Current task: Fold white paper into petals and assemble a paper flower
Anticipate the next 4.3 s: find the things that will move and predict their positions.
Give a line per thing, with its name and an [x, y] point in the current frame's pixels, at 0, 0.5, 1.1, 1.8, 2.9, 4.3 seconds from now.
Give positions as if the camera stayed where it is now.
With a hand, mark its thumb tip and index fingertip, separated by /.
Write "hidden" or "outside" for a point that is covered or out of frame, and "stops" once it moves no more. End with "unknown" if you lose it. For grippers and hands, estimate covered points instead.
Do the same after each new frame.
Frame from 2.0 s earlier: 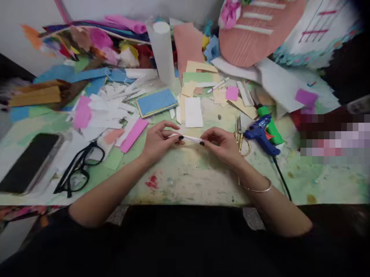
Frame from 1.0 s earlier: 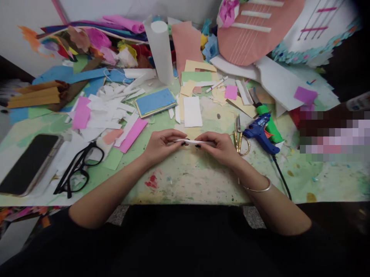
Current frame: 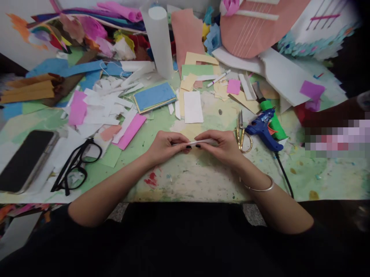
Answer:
pleated white paper strip: [195, 142] [199, 142] [191, 143] [184, 143] [172, 140] [147, 134]
left hand: [191, 145]/[191, 145] [194, 147]/[195, 151] [190, 154]/[195, 153] [183, 145]/[190, 142] [163, 134]/[166, 131] [144, 112]/[144, 117]
right hand: [198, 143]/[195, 141] [199, 143]/[199, 139] [206, 132]/[203, 132] [191, 144]/[186, 140] [176, 139]/[176, 141] [183, 110]/[181, 110]

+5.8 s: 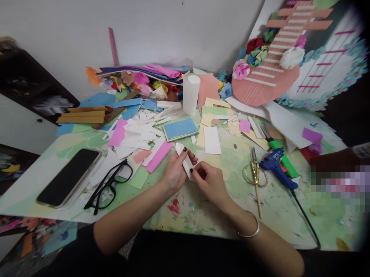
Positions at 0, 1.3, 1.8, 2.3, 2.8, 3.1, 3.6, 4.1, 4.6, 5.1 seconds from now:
pleated white paper strip: [185, 160] [181, 170] [181, 174] [178, 170] [192, 156] [194, 155] [208, 159] [201, 164] [204, 162] [208, 159]
left hand: [189, 149]/[188, 152] [190, 149]/[177, 162] [182, 145]/[173, 161] [182, 146]/[177, 162] [198, 153]/[184, 148] [199, 156]/[192, 157] [202, 163]/[199, 165] [204, 168]/[200, 163] [199, 167]/[201, 158] [201, 167]/[204, 166]
right hand: [194, 170]/[195, 175] [183, 177]/[183, 180] [183, 180]/[186, 180] [180, 183]/[183, 182] [188, 173]/[194, 173] [189, 173]/[193, 172] [215, 160]/[216, 149] [217, 158]/[215, 158] [218, 157]/[217, 155] [217, 159]/[216, 151]

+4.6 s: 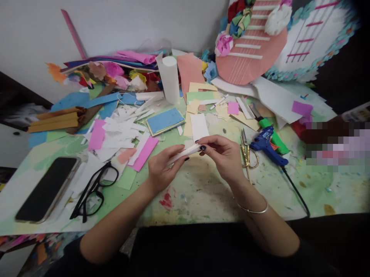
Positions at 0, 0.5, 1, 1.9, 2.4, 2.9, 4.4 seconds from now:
pleated white paper strip: [187, 152] [191, 148] [191, 150] [190, 151] [193, 148] [192, 146] [184, 146]
left hand: [185, 158]/[184, 148] [186, 158]/[187, 157] [185, 157]/[186, 157] [185, 156]/[183, 153] [184, 155]/[185, 150] [179, 151]/[180, 146] [175, 142]/[175, 138]
right hand: [201, 146]/[199, 143] [201, 148]/[198, 140] [201, 147]/[195, 141] [199, 151]/[192, 145] [209, 141]/[203, 136] [207, 145]/[205, 141] [196, 151]/[192, 146]

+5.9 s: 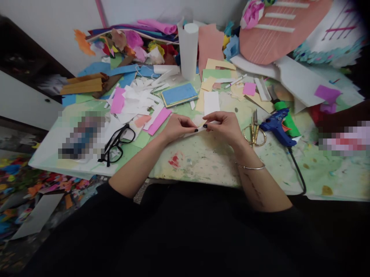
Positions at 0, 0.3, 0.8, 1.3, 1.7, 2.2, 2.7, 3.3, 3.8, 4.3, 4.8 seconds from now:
pleated white paper strip: [200, 125] [199, 122] [202, 111] [204, 100] [203, 103] [193, 102] stops
left hand: [198, 130]/[197, 129] [198, 125]/[194, 123] [200, 104]/[194, 106] [188, 102]/[191, 92] [187, 98]/[191, 89] [186, 96]/[189, 84] [183, 100]/[188, 87] [183, 97]/[191, 84] [185, 94]/[189, 82] [181, 97]/[186, 85] [184, 99]/[191, 92]
right hand: [206, 125]/[203, 119] [205, 120]/[206, 110] [199, 112]/[203, 106] [203, 106]/[205, 96] [204, 106]/[201, 102] [199, 105]/[194, 101] [201, 104]/[195, 107] [200, 106]/[194, 105] [200, 106]/[194, 105] [201, 103]/[194, 99] [200, 105]/[193, 101]

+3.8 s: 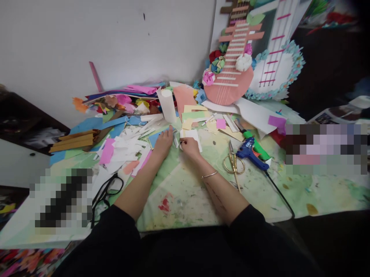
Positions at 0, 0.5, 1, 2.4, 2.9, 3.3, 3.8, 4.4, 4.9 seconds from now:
white rectangular paper sheet: [193, 136] [193, 136] [193, 136] [193, 136] [193, 136] [192, 140] [201, 149] [198, 151] [196, 153]
left hand: [168, 136]/[170, 126] [166, 138]/[169, 128] [169, 140]/[174, 132] [180, 129]/[175, 130] [186, 131]/[176, 123] [180, 130]/[181, 126] [197, 159]/[201, 155] [192, 157]/[193, 157] [192, 159]/[192, 159]
right hand: [183, 144]/[178, 143] [183, 142]/[177, 138] [183, 143]/[177, 140] [206, 126]/[203, 123] [212, 134]/[208, 130] [195, 147]/[197, 139] [199, 152]/[203, 152] [210, 151]/[203, 149] [207, 163]/[196, 161]

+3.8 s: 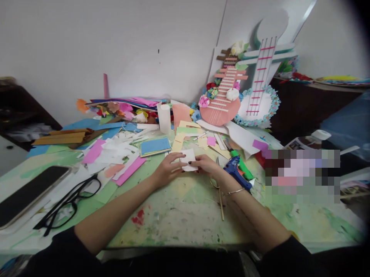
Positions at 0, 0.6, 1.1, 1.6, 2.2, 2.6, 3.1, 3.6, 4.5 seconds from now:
white rectangular paper sheet: [188, 160] [186, 162] [183, 163] [178, 174] [178, 177] [177, 173] stops
left hand: [183, 169]/[187, 165] [179, 167]/[180, 167] [178, 168]/[179, 169] [175, 184]/[176, 184] [175, 190]/[176, 192] [175, 183]/[177, 186] [176, 183]/[177, 185] [176, 183]/[177, 184] [175, 186]/[178, 188]
right hand: [187, 163]/[191, 164] [197, 164]/[192, 161] [192, 174]/[182, 171] [186, 179]/[181, 184] [186, 184]/[182, 190] [182, 183]/[179, 181] [184, 182]/[180, 179] [185, 182]/[179, 173] [184, 182]/[179, 173]

